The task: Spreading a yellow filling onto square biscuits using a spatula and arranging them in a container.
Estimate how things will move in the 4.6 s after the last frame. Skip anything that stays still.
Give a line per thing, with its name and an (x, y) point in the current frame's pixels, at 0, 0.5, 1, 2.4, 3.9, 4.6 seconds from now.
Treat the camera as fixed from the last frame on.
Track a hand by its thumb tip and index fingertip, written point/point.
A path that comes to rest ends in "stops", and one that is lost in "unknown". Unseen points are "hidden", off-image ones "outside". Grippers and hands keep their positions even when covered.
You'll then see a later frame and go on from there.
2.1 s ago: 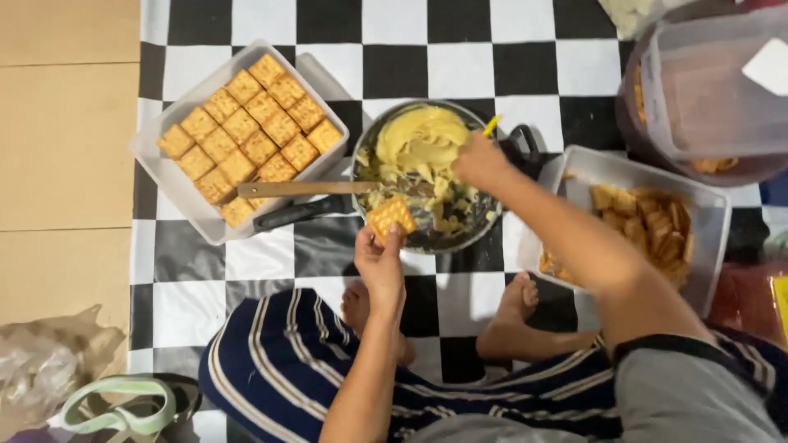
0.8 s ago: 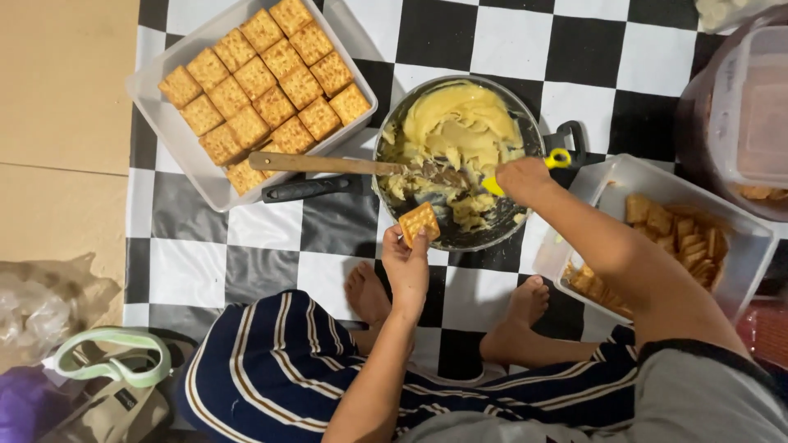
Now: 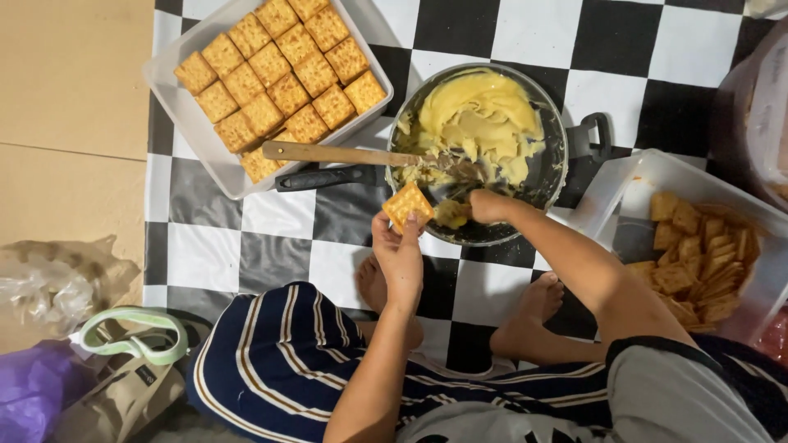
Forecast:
yellow spatula: (465, 212) (475, 179) (588, 206) (611, 210) (659, 196) (638, 192)
square biscuit: (408, 207) (383, 194) (531, 168) (520, 185) (551, 232) (525, 200)
left hand: (409, 215)/(400, 209) (391, 202)/(376, 182) (528, 205)/(537, 159) (500, 193)/(514, 157) (527, 259)/(557, 197) (504, 224)/(521, 170)
right hand: (471, 209)/(481, 217) (477, 170)/(482, 179) (592, 241)/(591, 216) (601, 235)/(594, 228) (651, 218)/(651, 206) (622, 224)/(623, 207)

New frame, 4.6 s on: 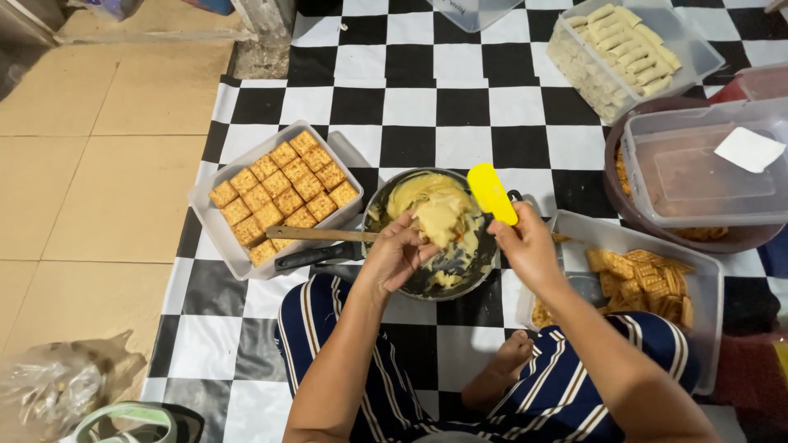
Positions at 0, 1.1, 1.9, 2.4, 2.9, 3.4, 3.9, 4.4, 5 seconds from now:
yellow spatula: (497, 203) (463, 266) stops
square biscuit: (435, 223) (408, 210) (420, 217) (418, 222) (436, 216) (446, 229) (435, 232) (445, 237) (439, 238)
square biscuit: hidden hidden hidden hidden (571, 332) (545, 222) (446, 227) (449, 235) (441, 233)
broken biscuit piece: hidden (596, 263) (579, 235) (558, 245) stops
left hand: (423, 240)/(430, 205) (357, 202)/(386, 191) (385, 208)/(405, 199) (387, 215)/(404, 203) (405, 209)/(420, 197) (421, 219)/(436, 208) (426, 227)/(424, 207) (450, 245)/(437, 222) (446, 243)/(434, 223)
right hand: (499, 228)/(497, 218) (605, 273)/(609, 274) (598, 229)/(601, 230) (591, 265)/(595, 267) (565, 318)/(564, 315) (563, 231)/(565, 226) (464, 233)/(478, 226) (457, 247)/(458, 222) (445, 246)/(453, 227)

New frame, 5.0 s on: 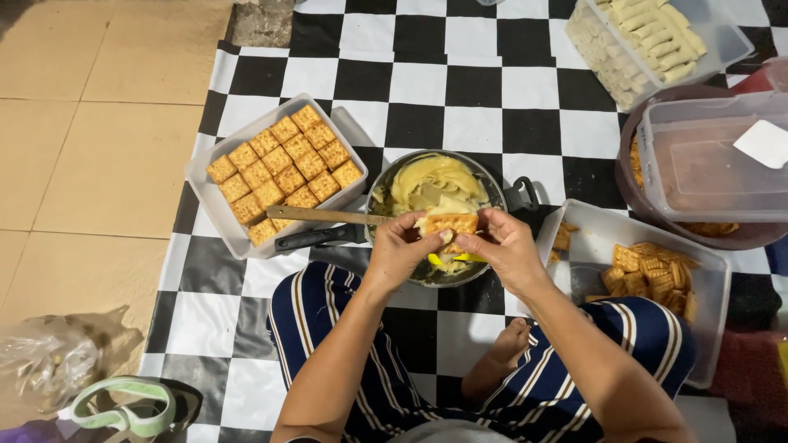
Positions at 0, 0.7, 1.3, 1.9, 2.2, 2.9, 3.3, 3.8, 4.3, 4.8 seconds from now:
yellow spatula: (461, 257) (461, 257) (456, 255) (456, 230) (484, 197) (480, 210) (463, 223) (468, 222) (477, 214) (468, 219)
square biscuit: (448, 230) (449, 236) (422, 226) (409, 221) (414, 216) (422, 216) (421, 221) stops
square biscuit: (451, 225) (453, 232) (425, 222) (414, 219) (421, 219) (427, 219) (426, 227) stops
left hand: (457, 237)/(444, 215) (461, 233)/(449, 218) (431, 222)/(420, 216) (427, 223)/(407, 214) (426, 223)/(411, 208) (439, 222)/(421, 207) (435, 225)/(426, 208) (437, 229)/(431, 209) (438, 230)/(430, 211) (434, 237)/(427, 212)
right hand: (454, 239)/(464, 219) (456, 237)/(464, 227) (460, 231)/(459, 226) (469, 244)/(471, 244) (498, 216)/(493, 204) (481, 228)/(477, 221) (461, 225)/(479, 232) (466, 223)/(484, 232) (474, 214)/(490, 225) (464, 220)/(479, 229)

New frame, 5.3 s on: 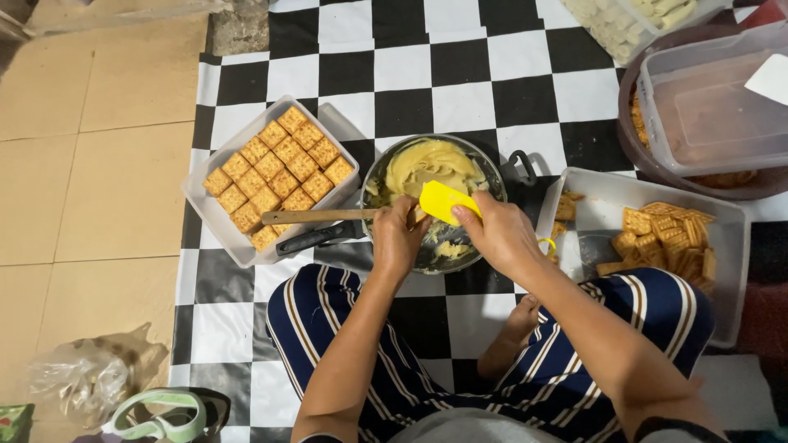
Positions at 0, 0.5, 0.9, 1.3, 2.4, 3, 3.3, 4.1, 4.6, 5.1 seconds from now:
yellow spatula: (461, 208) (462, 207) (471, 199) (463, 207) (479, 193) (473, 197) (466, 205) (469, 201) (461, 205) (447, 218)
right hand: (455, 210)/(474, 216) (456, 211)/(473, 215) (467, 201)/(483, 206) (457, 208)/(473, 214) (474, 192)/(489, 201) (467, 198)/(484, 208) (461, 206)/(478, 213) (464, 206)/(482, 209) (461, 214)/(483, 219) (459, 222)/(468, 232)

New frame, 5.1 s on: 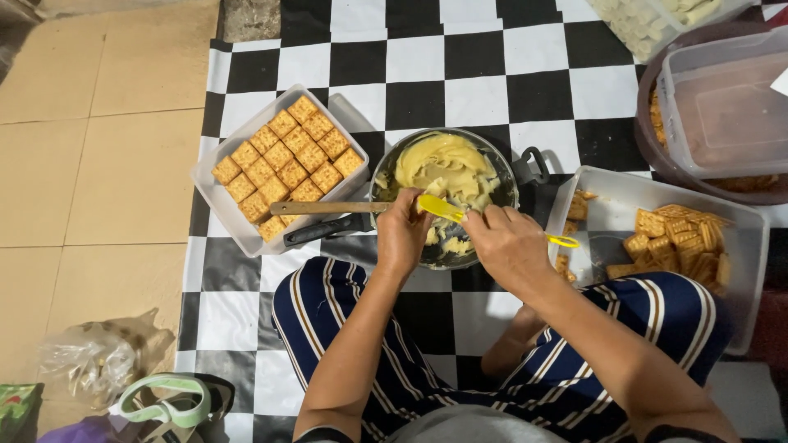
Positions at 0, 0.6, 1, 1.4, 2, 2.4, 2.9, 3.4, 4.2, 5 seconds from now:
yellow spatula: (458, 214) (477, 210) (474, 210) (471, 204) (477, 200) (471, 206) (482, 194) stops
right hand: (470, 218)/(479, 228) (478, 213)/(494, 219) (466, 212)/(482, 213) (462, 210)/(485, 214) (468, 204)/(490, 208) (464, 210)/(484, 212) (477, 196)/(495, 201) stops

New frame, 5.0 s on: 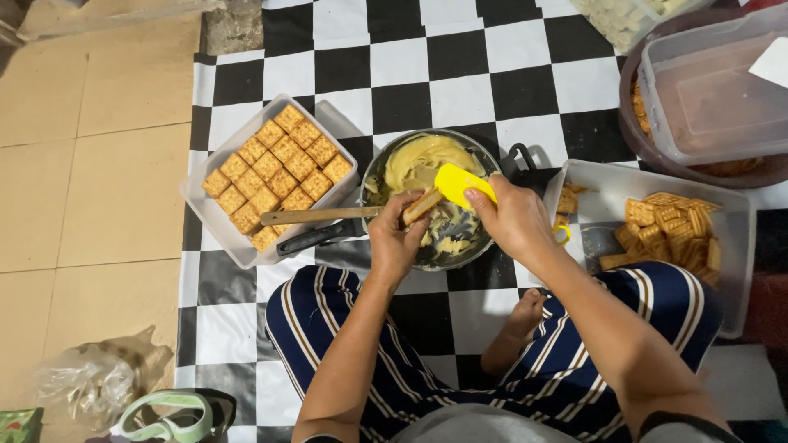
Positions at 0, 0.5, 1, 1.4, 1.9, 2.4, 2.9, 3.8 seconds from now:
yellow spatula: (475, 191) (465, 195) (468, 198) (468, 198) (471, 195) (465, 201) (486, 185) (463, 202)
left hand: (430, 215)/(420, 194) (439, 216)/(425, 199) (438, 216)/(425, 198) (440, 220)/(428, 201) (444, 225)/(434, 206) (440, 218)/(429, 202) (430, 208)/(420, 191) (436, 212)/(424, 197)
right hand: (466, 193)/(487, 200) (460, 195)/(479, 201) (462, 199)/(480, 206) (463, 200)/(483, 208) (466, 196)/(484, 199) (458, 202)/(478, 210) (482, 187)/(502, 192) (454, 204)/(472, 205)

